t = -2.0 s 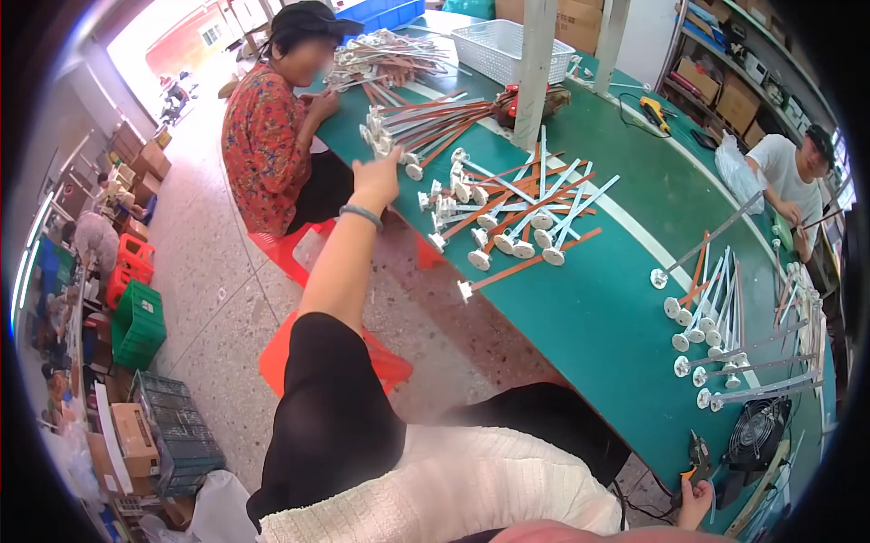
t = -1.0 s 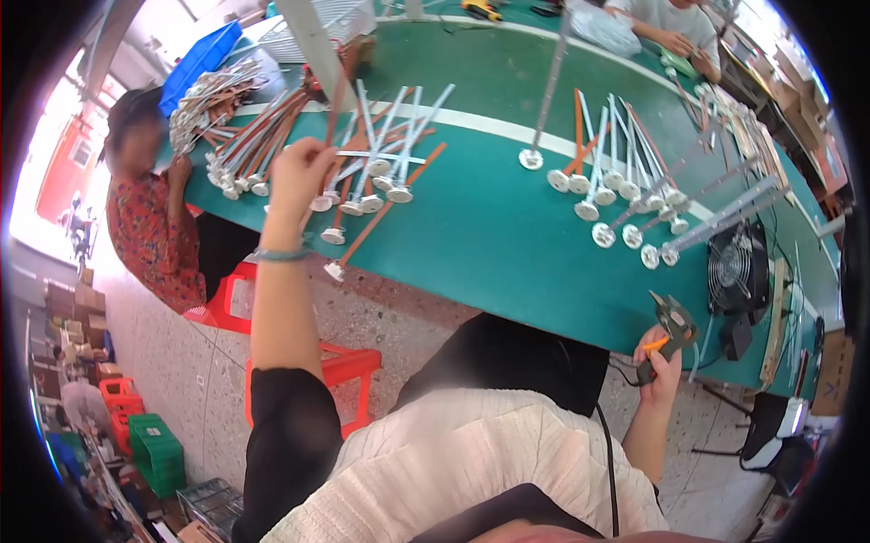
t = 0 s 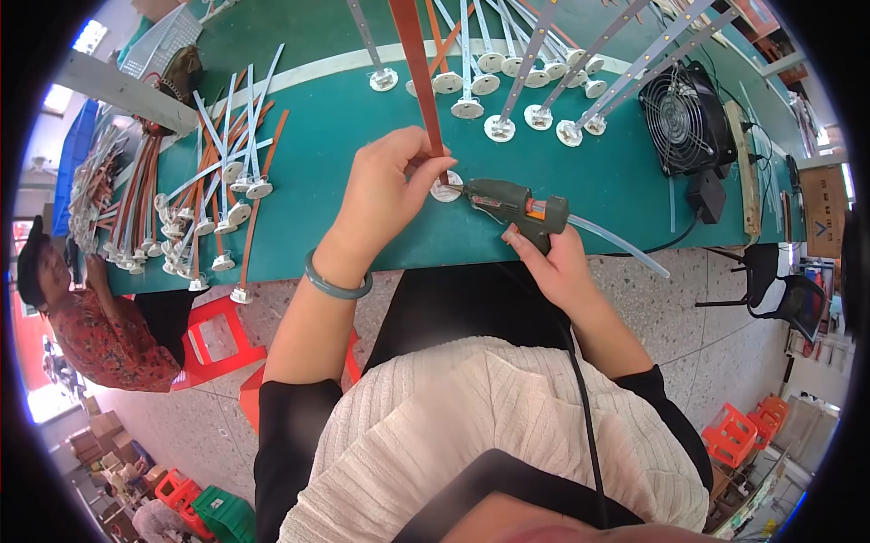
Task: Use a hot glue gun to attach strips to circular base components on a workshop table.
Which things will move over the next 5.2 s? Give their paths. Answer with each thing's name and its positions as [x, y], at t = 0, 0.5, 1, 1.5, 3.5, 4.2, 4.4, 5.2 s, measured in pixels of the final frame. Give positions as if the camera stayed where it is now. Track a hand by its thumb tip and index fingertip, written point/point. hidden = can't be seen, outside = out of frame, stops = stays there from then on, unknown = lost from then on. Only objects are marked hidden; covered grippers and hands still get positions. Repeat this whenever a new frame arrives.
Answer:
dark green hot glue gun: [517, 209] [518, 206] [519, 211] [527, 201] [525, 206] [531, 206] [522, 211] [587, 199]
orange-backed LED strip with round white base: [426, 92] [452, 84] [455, 74] [440, 77] [433, 101] [447, 135] [439, 145] [468, 29]
left hand: [451, 162]/[439, 156] [454, 165]/[444, 159] [455, 168]/[443, 162] [444, 166]/[443, 158] [441, 178]/[460, 167] [465, 178]/[477, 170] [461, 182]/[472, 171] [452, 108]/[461, 92]
right hand: [512, 236]/[511, 220] [513, 229]/[520, 216] [514, 237]/[518, 220] [520, 230]/[518, 214] [518, 235]/[523, 223] [534, 230]/[536, 216] [533, 233]/[535, 214] [588, 225]/[575, 207]

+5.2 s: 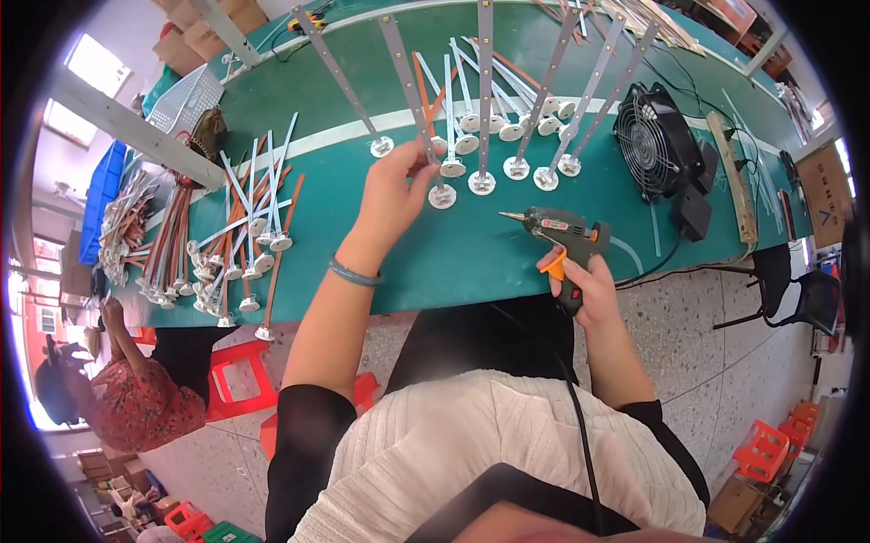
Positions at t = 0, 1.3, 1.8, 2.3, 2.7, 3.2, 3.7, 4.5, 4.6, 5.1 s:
dark green hot glue gun: [564, 233] [557, 223] [564, 224] [573, 228] [568, 227] [562, 234] [504, 259] [491, 246] [491, 249] [490, 241]
orange-backed LED strip with round white base: hidden hidden hidden [257, 191] [271, 180] [177, 204] [380, 190] [407, 157] [407, 159] [410, 145]
orange-backed LED strip with round white base: hidden hidden hidden hidden hidden [218, 183] [257, 181] stops
left hand: [433, 167]/[438, 152] [430, 158]/[432, 145] [441, 165]/[435, 141] [270, 198]/[260, 202] [281, 197]/[272, 200] [220, 201]/[213, 197] [421, 230]/[418, 221] [425, 223]/[418, 221] [425, 226]/[419, 224] [427, 216]/[421, 213]
right hand: [566, 258]/[555, 243] [557, 249]/[550, 233] [562, 249]/[555, 233] [567, 252]/[561, 236] [566, 253]/[559, 236] [562, 260]/[552, 241] [503, 287]/[497, 262] [492, 272]/[489, 254] [491, 275]/[489, 258] [486, 270]/[490, 252]

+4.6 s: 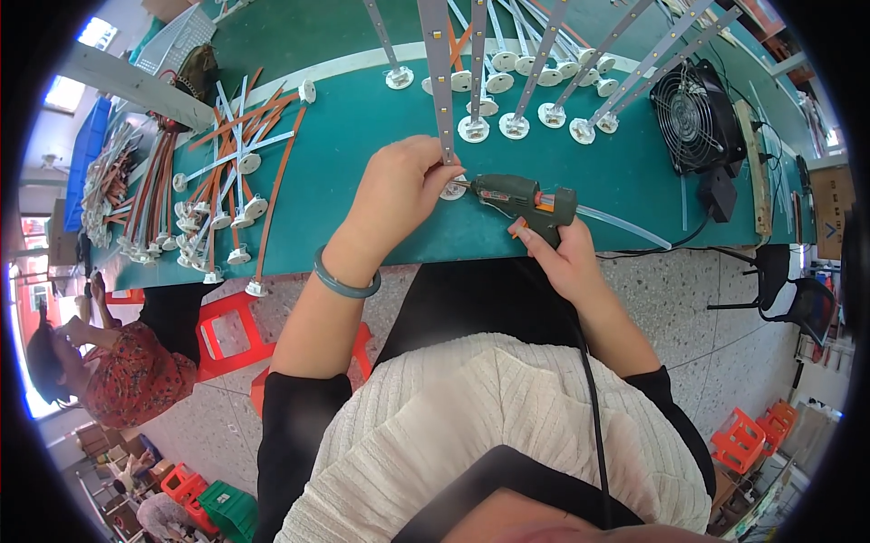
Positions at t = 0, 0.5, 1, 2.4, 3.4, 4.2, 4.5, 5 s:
dark green hot glue gun: [523, 202] [524, 193] [533, 192] [529, 172] [524, 200] [519, 205] [523, 203] [544, 201]
orange-backed LED strip with round white base: [442, 92] [446, 76] [485, 101] [472, 81] [439, 82] [438, 93] [437, 91] [439, 85]
left hand: [456, 169]/[448, 167] [458, 159]/[451, 154] [480, 173]/[469, 165] [474, 148]/[462, 144] [462, 163]/[450, 156] [457, 165]/[441, 166] [455, 165]/[443, 164] [451, 167]/[459, 159]
right hand: [522, 231]/[520, 212] [517, 225]/[521, 205] [534, 216]/[534, 200] [527, 194]/[529, 183] [519, 226]/[523, 213] [518, 233]/[517, 209] [519, 234]/[520, 209] [540, 228]/[533, 209]

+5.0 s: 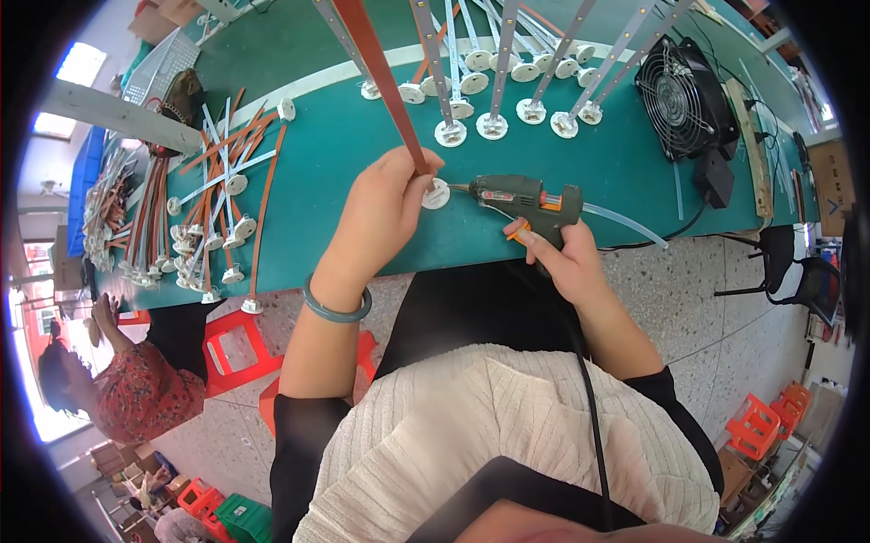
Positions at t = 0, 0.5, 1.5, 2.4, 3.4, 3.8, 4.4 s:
dark green hot glue gun: [527, 202] [508, 210] [513, 209] [570, 175] [577, 179] [592, 184] [583, 176]
orange-backed LED strip with round white base: [391, 98] [381, 103] [386, 106] [363, 39] [371, 43] stops
orange-backed LED strip with round white base: [234, 137] [234, 137] [234, 137] [234, 137] [234, 137] [227, 133] [192, 125]
left hand: [427, 176]/[434, 167] [427, 181]/[434, 170] [426, 183]/[434, 172] [396, 102]/[402, 92] [232, 187]/[231, 190] [233, 149]/[230, 131] [210, 136]/[212, 124]
right hand: [525, 231]/[516, 211] [506, 240]/[508, 225] [510, 241]/[511, 215] [568, 207]/[551, 183] [574, 212]/[559, 191] [584, 213]/[574, 189] [583, 207]/[574, 187]

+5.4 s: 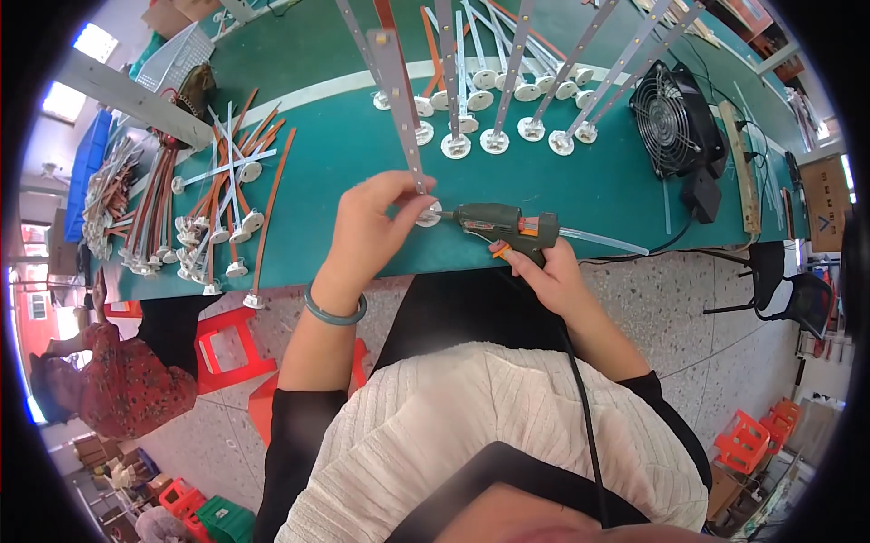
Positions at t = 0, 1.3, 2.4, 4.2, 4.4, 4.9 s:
dark green hot glue gun: [507, 228] [492, 235] [506, 222] [504, 230] [501, 231] [552, 197]
orange-backed LED strip with round white base: [405, 125] [395, 125] [410, 122] [400, 119] [403, 122] [304, 59]
left hand: [425, 199]/[424, 181] [427, 202]/[419, 198] [428, 195]/[441, 184] [429, 198]/[437, 188] [428, 198]/[437, 188] [358, 109]/[360, 94]
right hand: [510, 253]/[501, 238] [494, 258]/[496, 236] [505, 246]/[505, 236] [506, 255]/[506, 240] [505, 255]/[510, 238] [558, 220]/[542, 207]

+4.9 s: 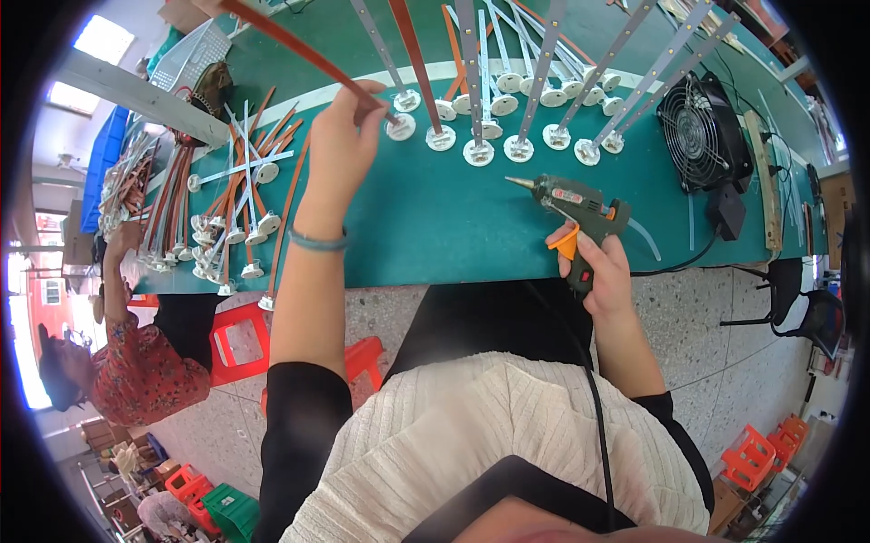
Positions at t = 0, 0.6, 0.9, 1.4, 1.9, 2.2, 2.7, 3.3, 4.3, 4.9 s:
dark green hot glue gun: [578, 209] [578, 213] [578, 215] [591, 214] [576, 223] [546, 243] [514, 235] [509, 232] [532, 223] [521, 229]
orange-backed LED strip with round white base: [319, 61] [366, 66] stops
orange-backed LED strip with round white base: [249, 174] [249, 174] [249, 174] [249, 174] [220, 189] [381, 124] [414, 125] [430, 120] [374, 129] [380, 126]
left hand: [380, 111]/[381, 95] [376, 126]/[369, 98] [381, 175]/[374, 166] [240, 167]/[232, 173] [267, 193]/[261, 189] [437, 193]/[429, 184] [451, 197]/[441, 193] [454, 193]/[440, 193] [442, 193]/[447, 186] [441, 194]/[453, 189]
right hand: [583, 234]/[567, 219] [581, 237]/[565, 221] [580, 238]/[565, 222] [588, 241]/[576, 221] [577, 251]/[562, 223] [547, 270]/[546, 238] [516, 262]/[511, 246] [509, 259]/[514, 235] [527, 253]/[524, 232] [519, 256]/[522, 242]

